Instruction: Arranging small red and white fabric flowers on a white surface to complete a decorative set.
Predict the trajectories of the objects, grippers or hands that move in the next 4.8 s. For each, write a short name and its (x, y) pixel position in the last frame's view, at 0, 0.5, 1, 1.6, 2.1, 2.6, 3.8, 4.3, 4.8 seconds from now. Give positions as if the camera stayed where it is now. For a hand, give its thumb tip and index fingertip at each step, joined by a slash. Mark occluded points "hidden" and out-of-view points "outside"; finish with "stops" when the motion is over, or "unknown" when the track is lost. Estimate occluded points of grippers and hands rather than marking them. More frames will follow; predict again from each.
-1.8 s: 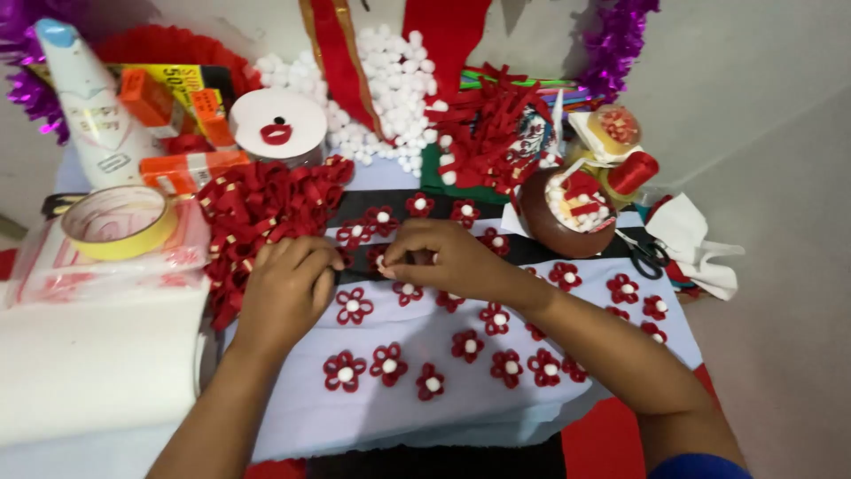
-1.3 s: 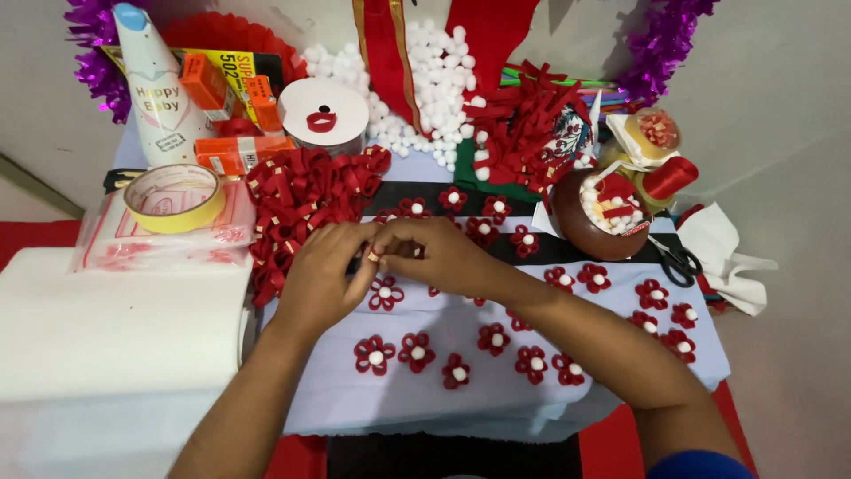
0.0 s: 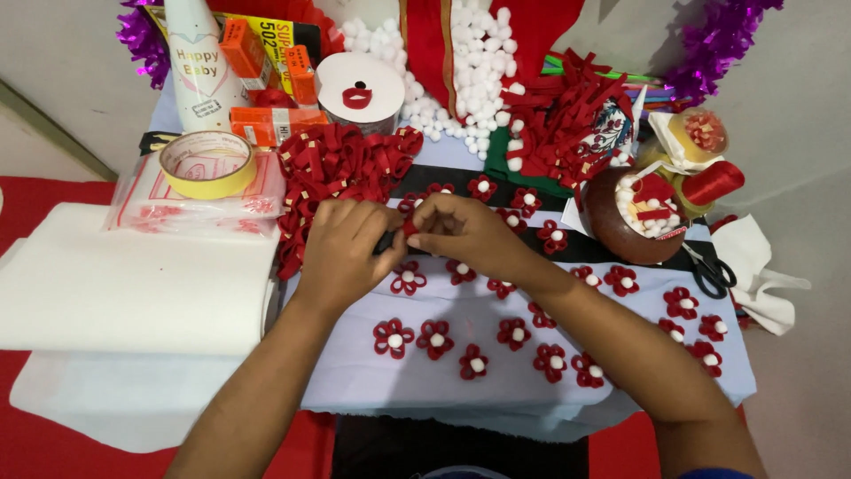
small red fabric petal loop: (408, 230) (391, 241) (394, 238) (405, 231) stops
left hand: (402, 228)/(396, 227) (346, 209)/(364, 206) (360, 222)/(370, 215) (375, 247)/(377, 242) (378, 244)/(378, 238) (383, 240)/(378, 233) (392, 226)/(384, 221) stops
right hand: (414, 242)/(410, 232) (400, 246)/(398, 243) (411, 241)/(405, 238) (459, 249)/(450, 245) (476, 255)/(466, 254) (487, 261)/(476, 259) (592, 156)/(585, 151) (551, 165)/(544, 154) (580, 144)/(575, 143)

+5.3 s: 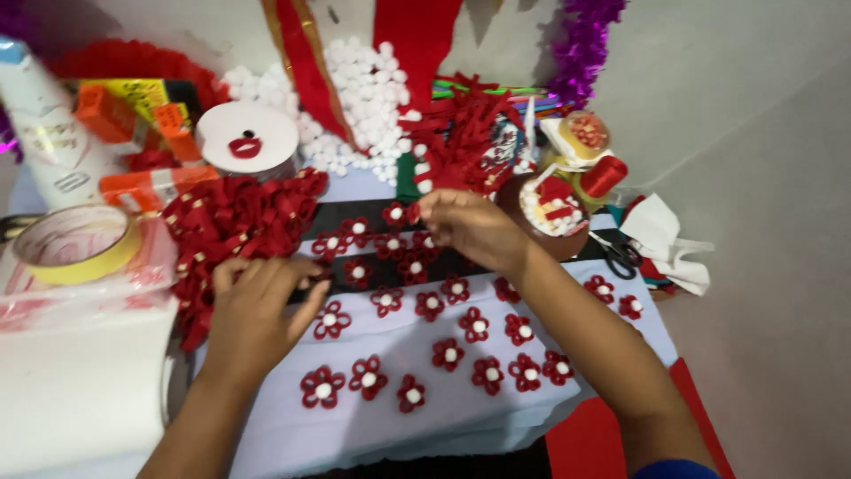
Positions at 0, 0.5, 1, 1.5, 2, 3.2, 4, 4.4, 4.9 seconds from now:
small red fabric petal loop: (416, 212) (337, 282) (332, 281) (336, 288) (347, 277) (346, 276) (316, 286) stops
left hand: (323, 285)/(316, 273) (340, 295)/(320, 294) (335, 290)/(322, 292) (342, 297)/(325, 302) (344, 297)/(325, 296) (314, 275)/(304, 267) (280, 281)/(288, 288) (292, 291)/(289, 287) (294, 284)/(291, 287)
right hand: (424, 213)/(416, 208) (353, 280)/(345, 274) (342, 285)/(335, 280) (345, 287)/(342, 285) (359, 274)/(353, 275) (355, 274)/(352, 272) (330, 290)/(329, 285) stops

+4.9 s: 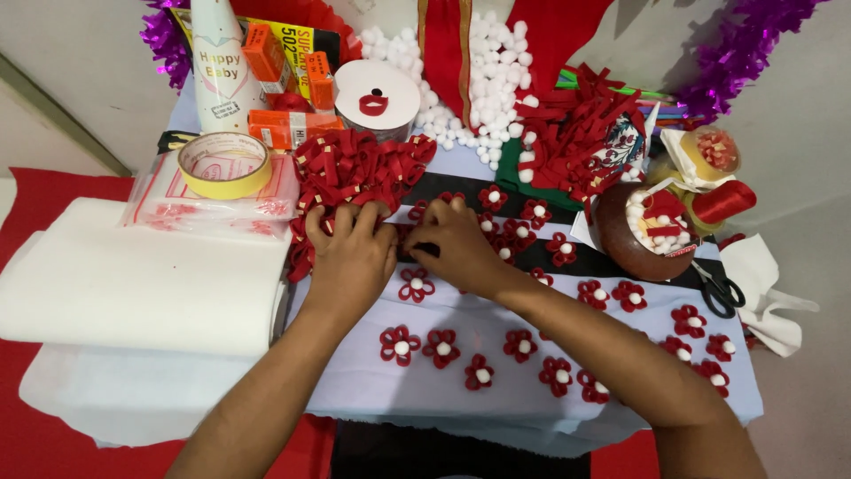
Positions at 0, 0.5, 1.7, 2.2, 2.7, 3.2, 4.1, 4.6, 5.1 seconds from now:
small red fabric petal loop: (404, 247) (407, 239) (420, 236) stops
small white pom-pom: hidden hidden hidden hidden (682, 208) (692, 187) hidden hidden hidden
left hand: (387, 243)/(384, 245) (391, 246)/(386, 241) (418, 250)/(423, 247) (411, 245)/(417, 244) stops
right hand: (412, 253)/(412, 251) (414, 243)/(415, 235) (673, 222)/(666, 227) (658, 221)/(668, 223) (677, 211)/(678, 207) (680, 193)/(684, 184) (694, 212)/(691, 212) (696, 201)/(672, 202) (686, 194)/(672, 196)

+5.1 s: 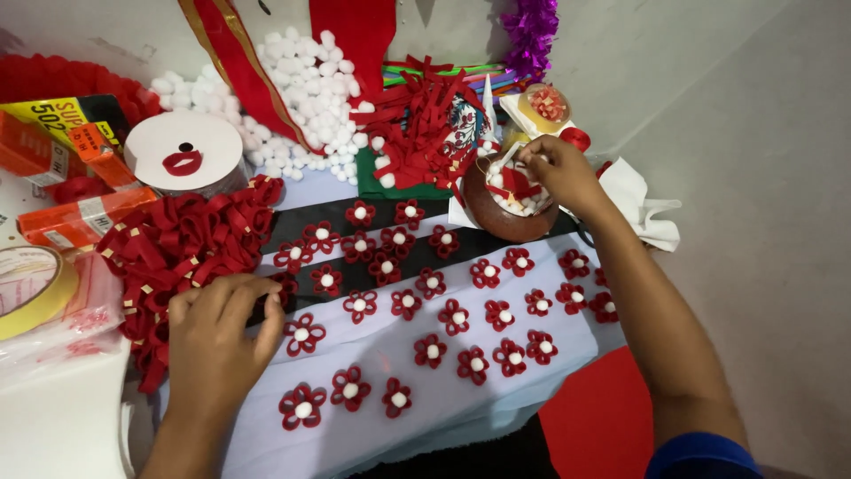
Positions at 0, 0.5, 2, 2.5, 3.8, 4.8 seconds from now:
small white pom-pom: hidden hidden hidden (539, 144) hidden (276, 292)
left hand: (270, 296)/(275, 291) (272, 297)/(276, 289) (269, 296)/(273, 289) (264, 293)/(268, 288) (241, 300)/(238, 309) (241, 298)/(245, 309)
right hand: (528, 153)/(520, 159) (536, 152)/(524, 156) (494, 175)/(476, 158) (545, 147)/(543, 141) (280, 298)/(277, 289) (295, 285)/(293, 284)

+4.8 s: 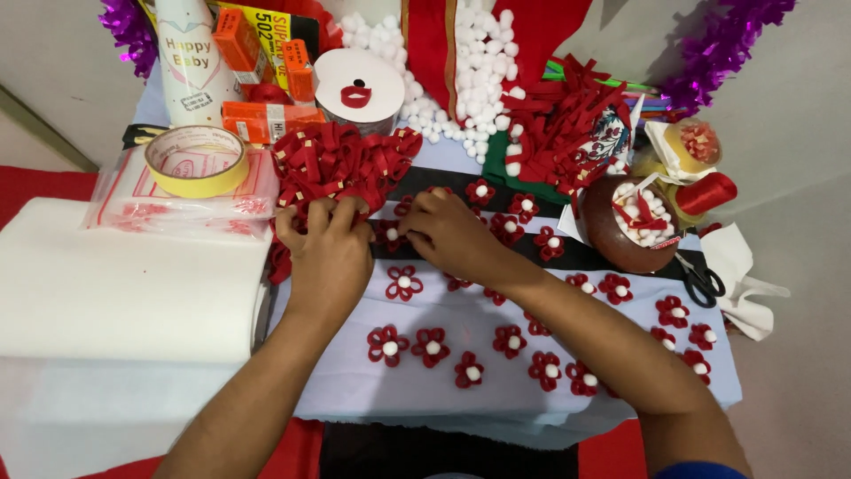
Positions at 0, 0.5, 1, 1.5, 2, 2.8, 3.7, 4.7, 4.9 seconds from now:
small red fabric petal loop: hidden hidden hidden hidden hidden hidden (602, 172) (452, 313) (452, 319)
left hand: (362, 230)/(362, 241) (358, 222)/(368, 218) (362, 259)/(386, 250) (341, 315)/(341, 301) (343, 305)/(347, 301) (344, 311)/(351, 298) (345, 304)/(354, 302) (353, 310)/(362, 305) (354, 309)/(361, 304)
right hand: (408, 236)/(406, 234) (628, 286)/(617, 275) (645, 389)/(628, 381) (630, 401)/(614, 398) (631, 342)/(627, 337) (587, 184)/(577, 180) (610, 169)/(608, 158) (470, 318)/(460, 302) (456, 332)/(459, 317)

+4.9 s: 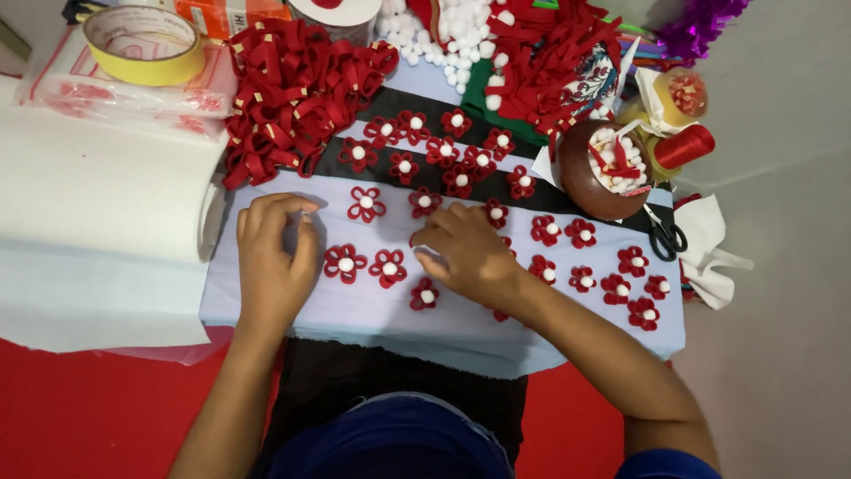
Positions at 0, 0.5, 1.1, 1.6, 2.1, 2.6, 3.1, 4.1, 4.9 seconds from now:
small red fabric petal loop: (414, 245) (416, 244) (367, 289) (391, 295) (354, 303) (455, 239) (425, 230) (437, 231) (487, 277)
right hand: (415, 257)/(421, 245) (420, 253)/(422, 246) (373, 297)/(369, 292) (400, 299)/(393, 297) (362, 310)/(357, 308) (457, 245)/(456, 240) (429, 239)/(432, 235) (454, 239)/(452, 238) (486, 283)/(486, 275)

